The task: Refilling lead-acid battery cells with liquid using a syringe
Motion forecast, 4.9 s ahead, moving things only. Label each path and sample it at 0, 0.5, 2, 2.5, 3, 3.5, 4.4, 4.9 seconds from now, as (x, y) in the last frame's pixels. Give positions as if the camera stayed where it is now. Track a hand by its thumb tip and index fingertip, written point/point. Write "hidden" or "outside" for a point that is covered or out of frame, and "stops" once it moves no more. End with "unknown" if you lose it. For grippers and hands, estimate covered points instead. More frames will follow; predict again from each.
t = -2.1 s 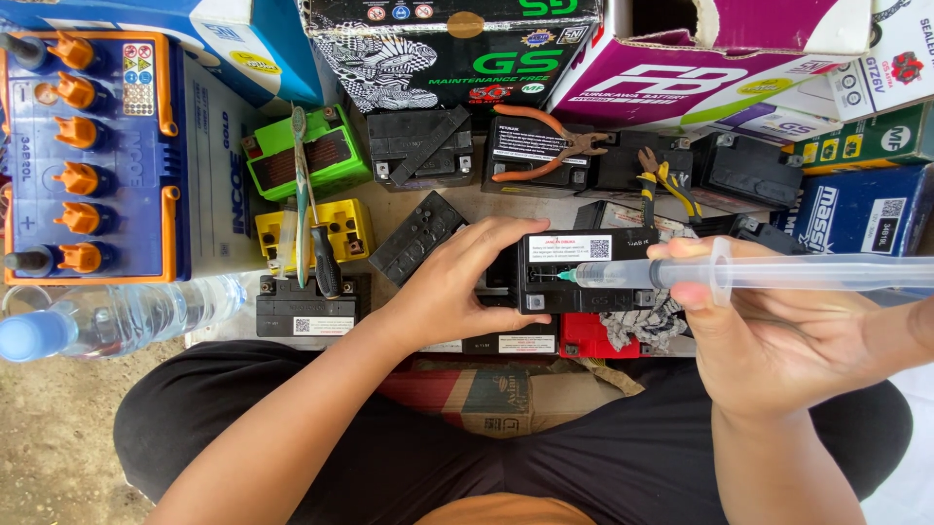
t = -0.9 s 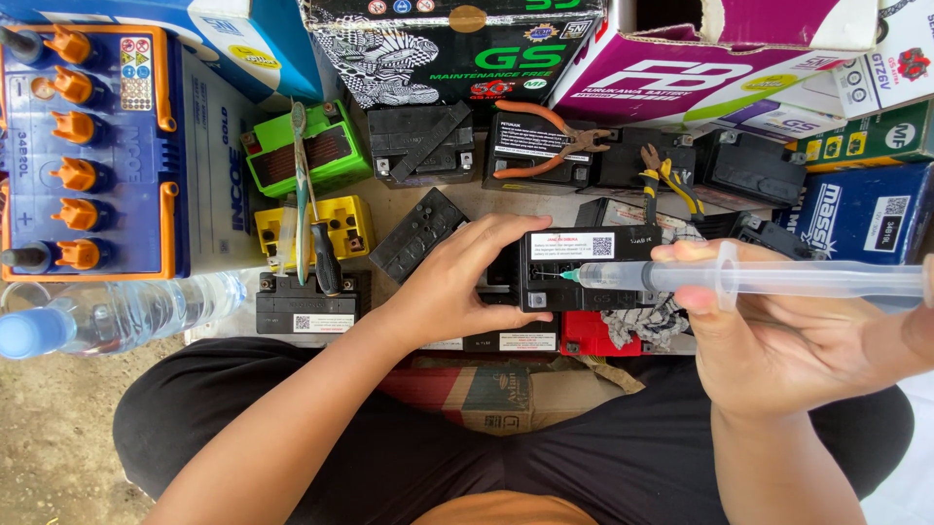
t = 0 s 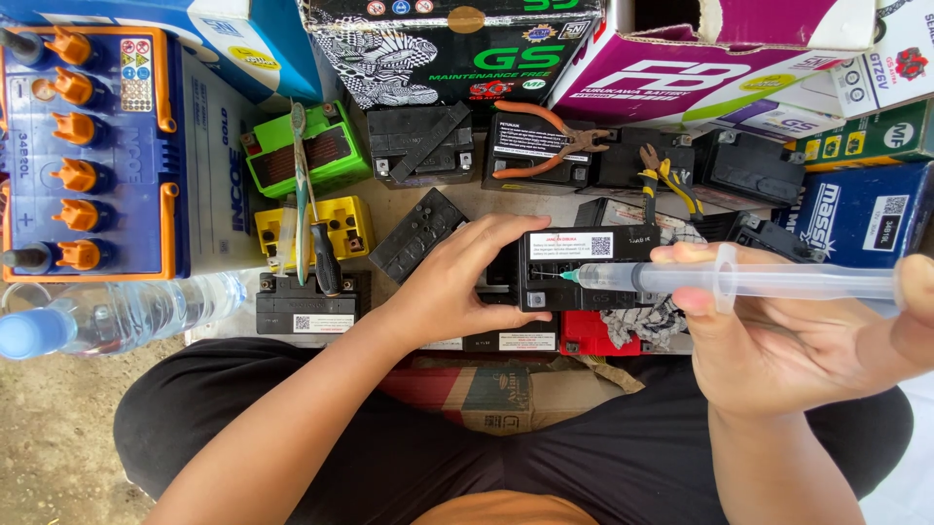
right hand: (688, 277)/(912, 280) (690, 277)/(910, 273) (692, 285)/(872, 290) (694, 282)/(867, 283) (693, 289)/(834, 291) (689, 287)/(814, 278) (689, 292)/(804, 280) (688, 290)/(785, 268)

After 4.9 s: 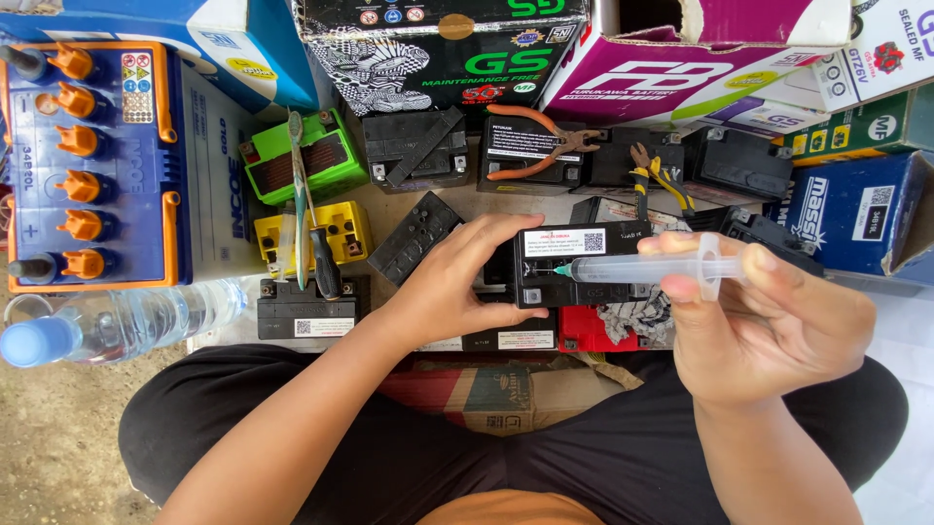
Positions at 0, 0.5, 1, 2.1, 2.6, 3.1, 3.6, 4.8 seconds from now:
clear plastic syringe with green needle hub: (670, 268) (690, 260) (769, 210) (650, 177) (640, 181) (640, 182) (645, 183) (641, 199)
right hand: (671, 282)/(761, 257) (707, 260)/(809, 241) (825, 220)/(898, 141) (715, 147)/(670, 102) (696, 153)/(651, 141) (699, 157)/(645, 154) (712, 155)/(649, 159) (717, 180)/(636, 181)

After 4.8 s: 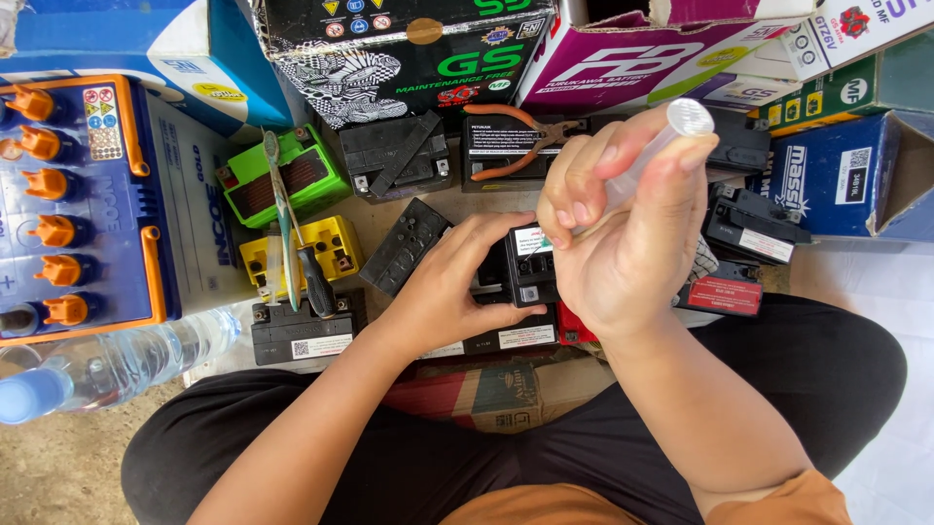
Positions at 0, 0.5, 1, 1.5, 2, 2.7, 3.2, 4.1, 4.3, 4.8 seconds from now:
clear plastic syringe with green needle hub: (622, 184) (627, 188) (652, 193) (637, 200) (635, 203) (655, 213) (655, 214) (653, 217) (654, 219) (649, 234)
right hand: (695, 155)/(614, 166) (717, 155)/(622, 175) (749, 165)/(657, 178) (731, 173)/(634, 189) (738, 176)/(629, 199) (786, 189)/(654, 205) (806, 194)/(663, 210) (788, 202)/(646, 217) (798, 208)/(644, 218) (794, 240)/(639, 236)

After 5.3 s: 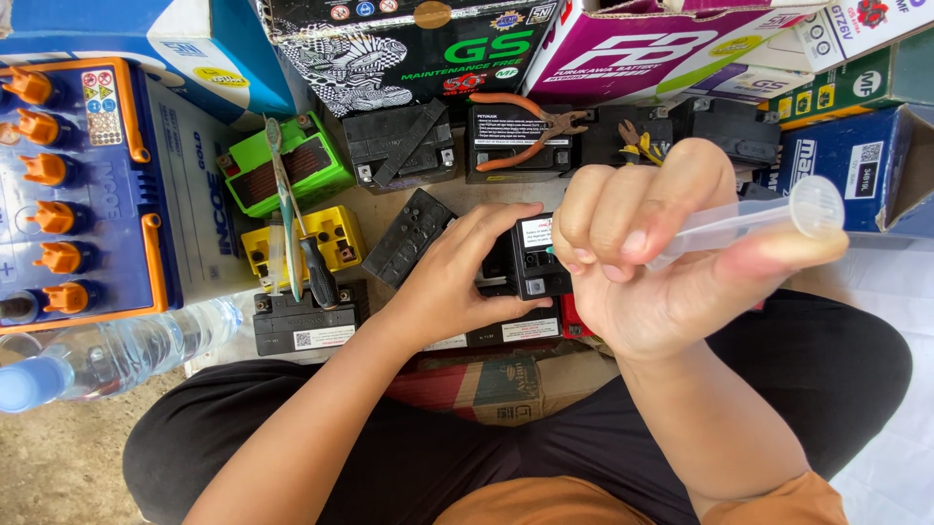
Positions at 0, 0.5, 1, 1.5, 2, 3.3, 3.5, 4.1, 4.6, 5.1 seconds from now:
clear plastic syringe with green needle hub: (663, 241) (671, 229) (666, 238) (657, 239) (656, 241) (746, 217) (755, 224) (706, 227) (696, 225) (692, 231)
right hand: (829, 256)/(647, 255) (848, 230)/(657, 247) (829, 241)/(653, 260) (818, 252)/(639, 258) (832, 252)/(638, 258) (743, 236)/(927, 116) (740, 244)/(881, 137) (697, 240)/(925, 160) (691, 238)/(891, 147) (697, 245)/(889, 152)

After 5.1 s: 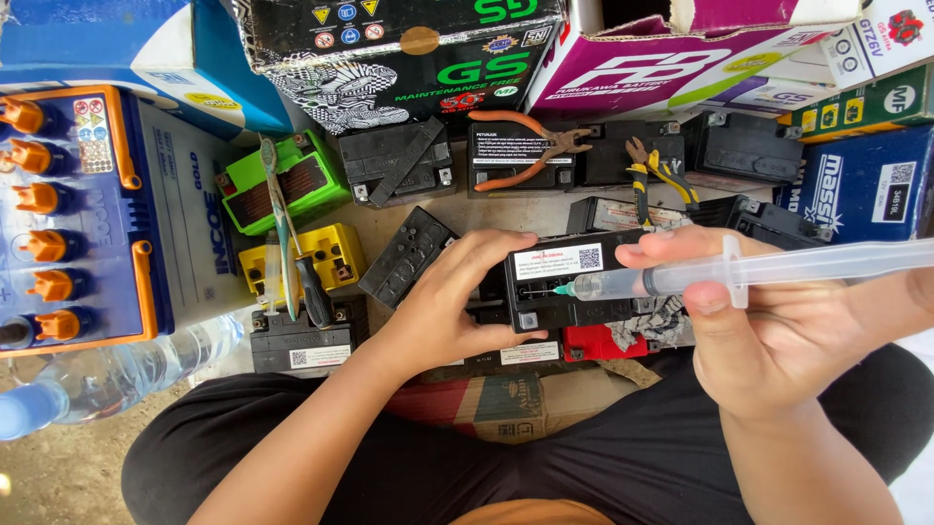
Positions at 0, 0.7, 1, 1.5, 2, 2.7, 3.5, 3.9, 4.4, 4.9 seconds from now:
clear plastic syringe with green needle hub: (693, 276) (696, 283) (698, 284) (699, 285) (698, 283) (698, 284) (694, 292) stops
right hand: (700, 288)/(919, 214) (701, 291)/(903, 232) (699, 291)/(900, 242) (699, 290)/(887, 249) (699, 287)/(864, 255) (694, 292)/(851, 268) (690, 303)/(836, 275) (692, 305)/(822, 282) (689, 308)/(815, 286) (689, 306)/(809, 283)

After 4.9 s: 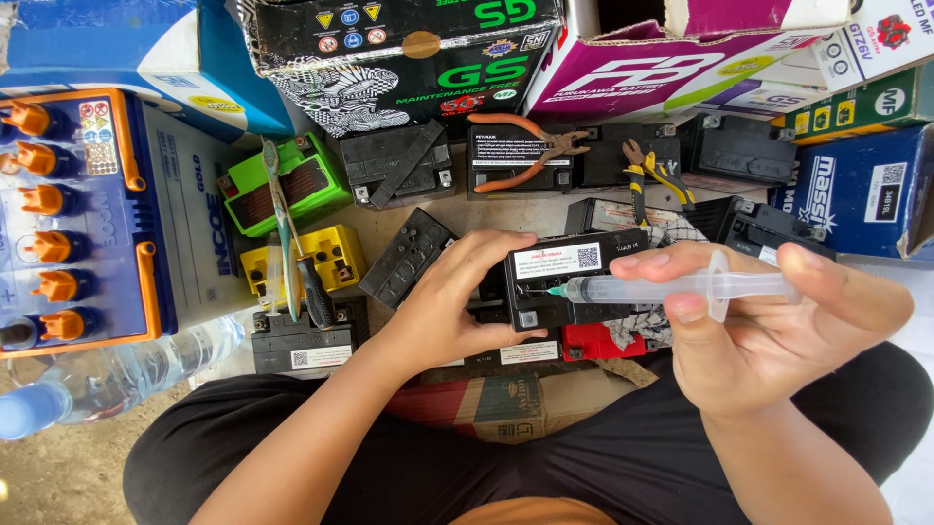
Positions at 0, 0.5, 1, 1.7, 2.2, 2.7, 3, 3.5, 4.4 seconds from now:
clear plastic syringe with green needle hub: (679, 289) (675, 291) (676, 291) (672, 290) (671, 290) (659, 272) (704, 260) (664, 211) (616, 201)
right hand: (677, 298)/(795, 271) (677, 303)/(792, 283) (674, 305)/(781, 282) (673, 307)/(769, 282) (674, 306)/(768, 280) (673, 276)/(748, 236) (750, 259)/(841, 203) (765, 173)/(727, 78) (674, 180)/(618, 158)

